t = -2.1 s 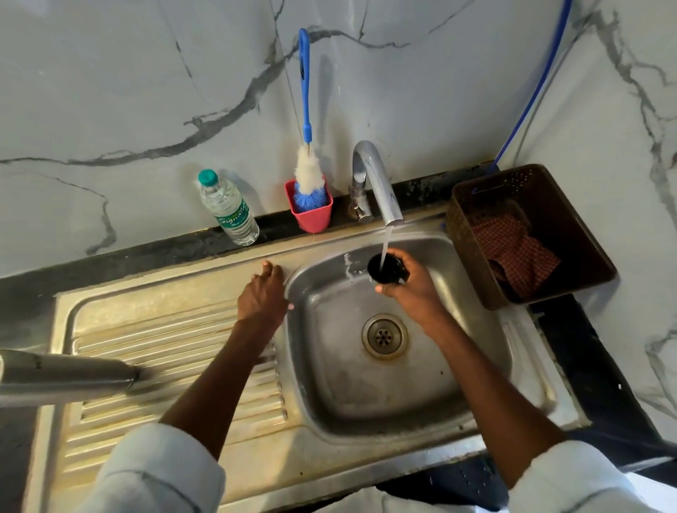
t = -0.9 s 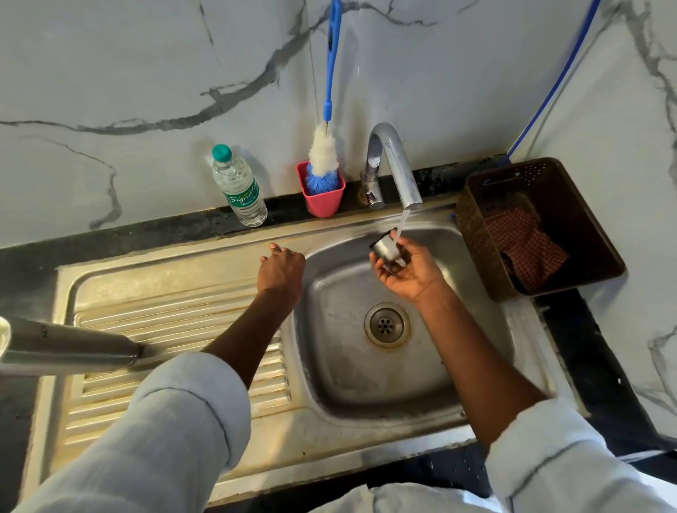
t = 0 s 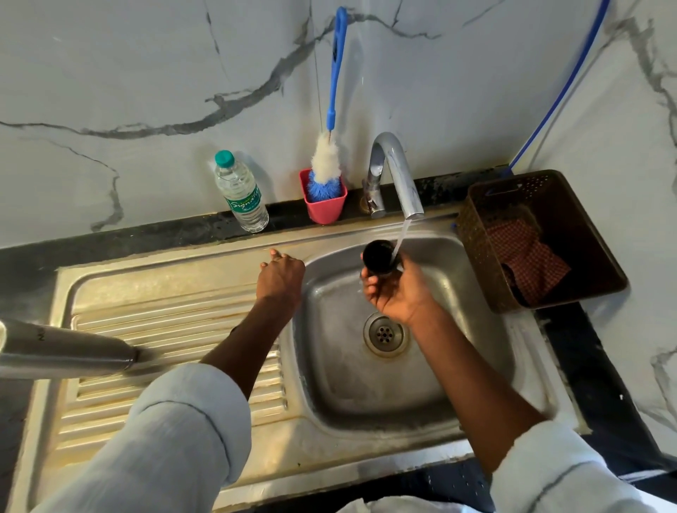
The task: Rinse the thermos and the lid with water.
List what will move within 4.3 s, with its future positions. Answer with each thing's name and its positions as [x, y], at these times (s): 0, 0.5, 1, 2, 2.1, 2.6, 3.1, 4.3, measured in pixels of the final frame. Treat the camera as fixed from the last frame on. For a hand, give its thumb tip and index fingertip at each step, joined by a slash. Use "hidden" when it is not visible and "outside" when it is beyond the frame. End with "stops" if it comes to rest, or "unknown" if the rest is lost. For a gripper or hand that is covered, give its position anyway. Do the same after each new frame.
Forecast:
steel thermos cup lid: [381, 258] [381, 260] [389, 253] [385, 265] [389, 262] [390, 275] [391, 262] [399, 279]
left hand: [285, 288]/[286, 265] [286, 288]/[285, 266] [285, 281]/[288, 264] [288, 290]/[289, 269] [285, 286]/[287, 265] [284, 286]/[289, 270] [286, 288]/[289, 269] [366, 187]/[379, 196]
right hand: [393, 249]/[364, 261] [392, 249]/[364, 266] [386, 259]/[394, 244] [373, 277]/[388, 252] [374, 282]/[387, 243] [396, 255]/[381, 271] [376, 271]/[392, 245] [383, 292]/[409, 257]

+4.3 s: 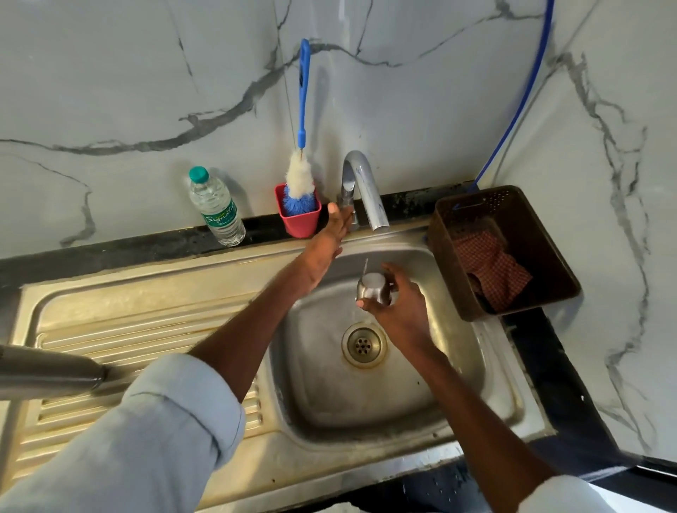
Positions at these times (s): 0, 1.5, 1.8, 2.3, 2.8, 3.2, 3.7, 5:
steel thermos cup lid: [372, 290] [137, 367] [135, 369] [140, 364] stops
black thermos stopper: hidden [223, 349] [223, 349] [216, 352] [265, 341] [363, 301] [373, 264] [374, 271]
left hand: [337, 202]/[351, 210] [101, 431]/[94, 429] [111, 424]/[102, 413] [107, 416]/[105, 417] [160, 426]/[165, 404] [299, 309]/[312, 300] [351, 219]/[353, 219] [349, 220]/[349, 216]
right hand: [357, 303]/[381, 268] [126, 385]/[122, 346] [127, 387]/[123, 352] [206, 374]/[205, 337] [248, 336]/[261, 336] [359, 291]/[363, 298] [385, 252]/[364, 263] [378, 256]/[362, 268]

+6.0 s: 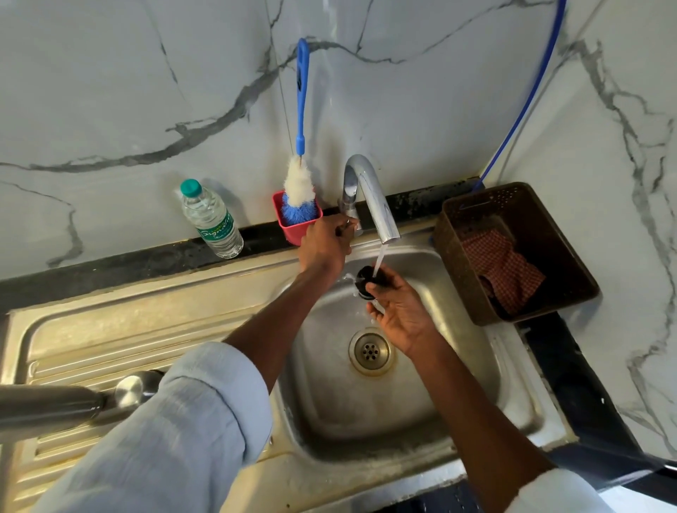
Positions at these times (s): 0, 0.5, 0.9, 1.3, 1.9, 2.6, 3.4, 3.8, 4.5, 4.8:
black thermos stopper: [369, 282] [375, 281] [365, 292] [370, 278] [376, 278] [369, 276] [372, 330] [358, 357] [251, 372] [183, 379]
left hand: [352, 224]/[352, 221] [350, 224]/[351, 222] [352, 224]/[351, 219] [351, 224]/[351, 220] [353, 223]/[350, 218] [353, 224]/[350, 219] [285, 345]/[286, 325] [233, 404]/[237, 381] [125, 487]/[114, 458] [121, 481]/[112, 465]
right hand: [365, 287]/[370, 265] [374, 284]/[374, 268] [371, 277]/[353, 292] [373, 263]/[349, 277] [379, 262]/[360, 272] [371, 262]/[354, 272] [359, 348]/[369, 312] [347, 374]/[357, 342] [234, 403]/[251, 370] [173, 410]/[170, 380]

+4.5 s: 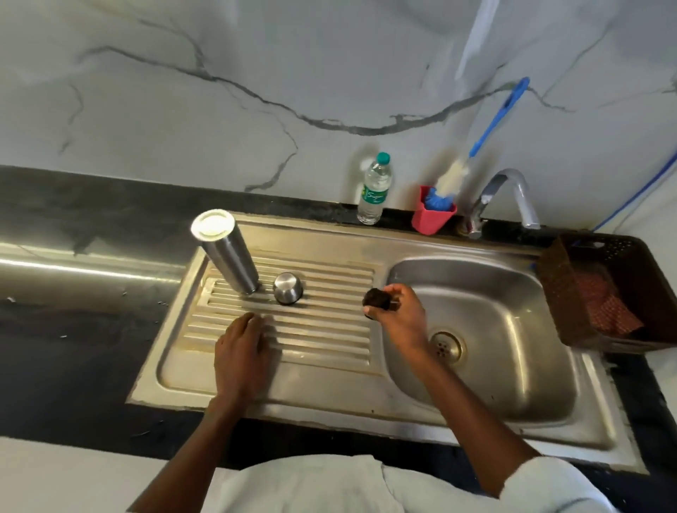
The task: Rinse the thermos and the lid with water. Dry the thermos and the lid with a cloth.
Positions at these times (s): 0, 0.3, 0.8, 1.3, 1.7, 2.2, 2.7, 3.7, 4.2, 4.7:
black thermos stopper: [377, 299] [323, 288] stops
red checked cloth: [605, 304] [605, 304] [605, 304] [605, 304] [605, 304] [605, 304] [586, 291] [606, 304] [525, 300] [482, 296]
left hand: [267, 343]/[265, 321] [267, 336]/[262, 325] [266, 337]/[258, 323] [338, 345]/[337, 343] [442, 357]/[453, 333] [618, 317]/[599, 290] [600, 315]/[607, 285] [596, 274]/[576, 285] [485, 259]/[490, 269] [468, 271]/[471, 271]
right hand: [364, 312]/[382, 294] [314, 304]/[321, 282] [323, 316]/[334, 284] [420, 331]/[417, 329] [521, 349]/[518, 338] [631, 299]/[628, 291] [608, 289]/[610, 289] [627, 287]/[635, 274] [540, 294]/[550, 281] [504, 291]/[512, 292]

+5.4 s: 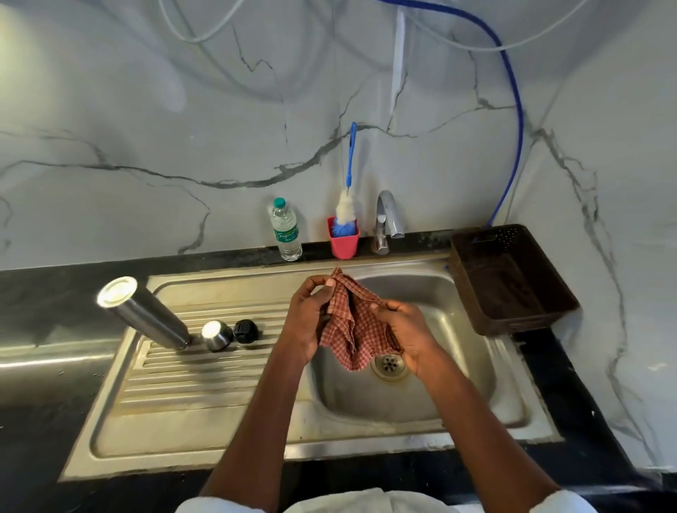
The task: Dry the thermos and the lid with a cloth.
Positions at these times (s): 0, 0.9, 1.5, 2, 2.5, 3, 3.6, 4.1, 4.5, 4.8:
steel thermos body: [147, 314] [147, 314] [147, 314] [147, 314] [147, 314] [147, 314] [147, 314] [147, 314] [153, 308] [157, 281]
red checked cloth: [355, 323] [349, 319] [340, 306] [329, 315] [316, 317] [241, 323] [246, 321] [199, 321] [192, 312] [222, 287]
left hand: [334, 287]/[337, 285] [320, 309]/[330, 295] [302, 299]/[297, 279] [288, 330]/[286, 327] [282, 338]/[282, 334] [254, 285]/[269, 305] [232, 303]/[241, 303] [147, 341]/[124, 340] [155, 315]/[129, 295] [144, 276]/[130, 263]
right hand: [371, 311]/[365, 309] [371, 287]/[361, 278] [386, 264]/[365, 287] [364, 273]/[360, 270] [350, 300]/[343, 279] [256, 331]/[252, 308] [259, 302]/[256, 307] [198, 320]/[212, 307] [198, 314]/[208, 300] [230, 287]/[242, 272]

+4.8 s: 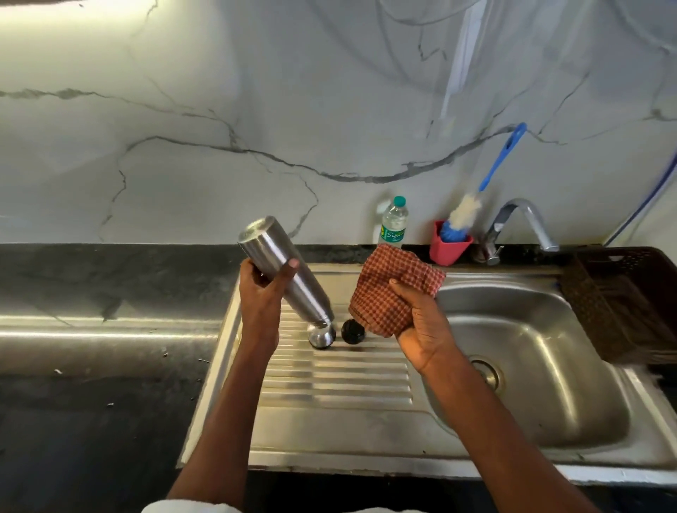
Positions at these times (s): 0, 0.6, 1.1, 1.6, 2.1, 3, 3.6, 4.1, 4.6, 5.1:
steel thermos body: [287, 272] [415, 322] [411, 308] [406, 309] [417, 313] [403, 316] [398, 311] [402, 315] [395, 316] [378, 308]
red checked cloth: [391, 289] [432, 319] [438, 338] [428, 343] [430, 312] [416, 272] [414, 268] [405, 268] [404, 318] [398, 340]
left hand: [298, 267]/[273, 252] [398, 280]/[435, 300] [395, 272]/[424, 287] [385, 270]/[416, 288] [409, 289]/[433, 304] [393, 294]/[418, 306] [382, 286]/[409, 297] [387, 292]/[410, 298] [375, 280]/[403, 295] [351, 271]/[383, 285]
right hand: [387, 288]/[392, 273] [434, 339]/[419, 305] [439, 362]/[428, 322] [433, 365]/[418, 335] [437, 333]/[419, 301] [427, 290]/[411, 251] [405, 271]/[402, 259] [406, 282]/[400, 245] [409, 342]/[391, 299] [402, 366]/[382, 331]

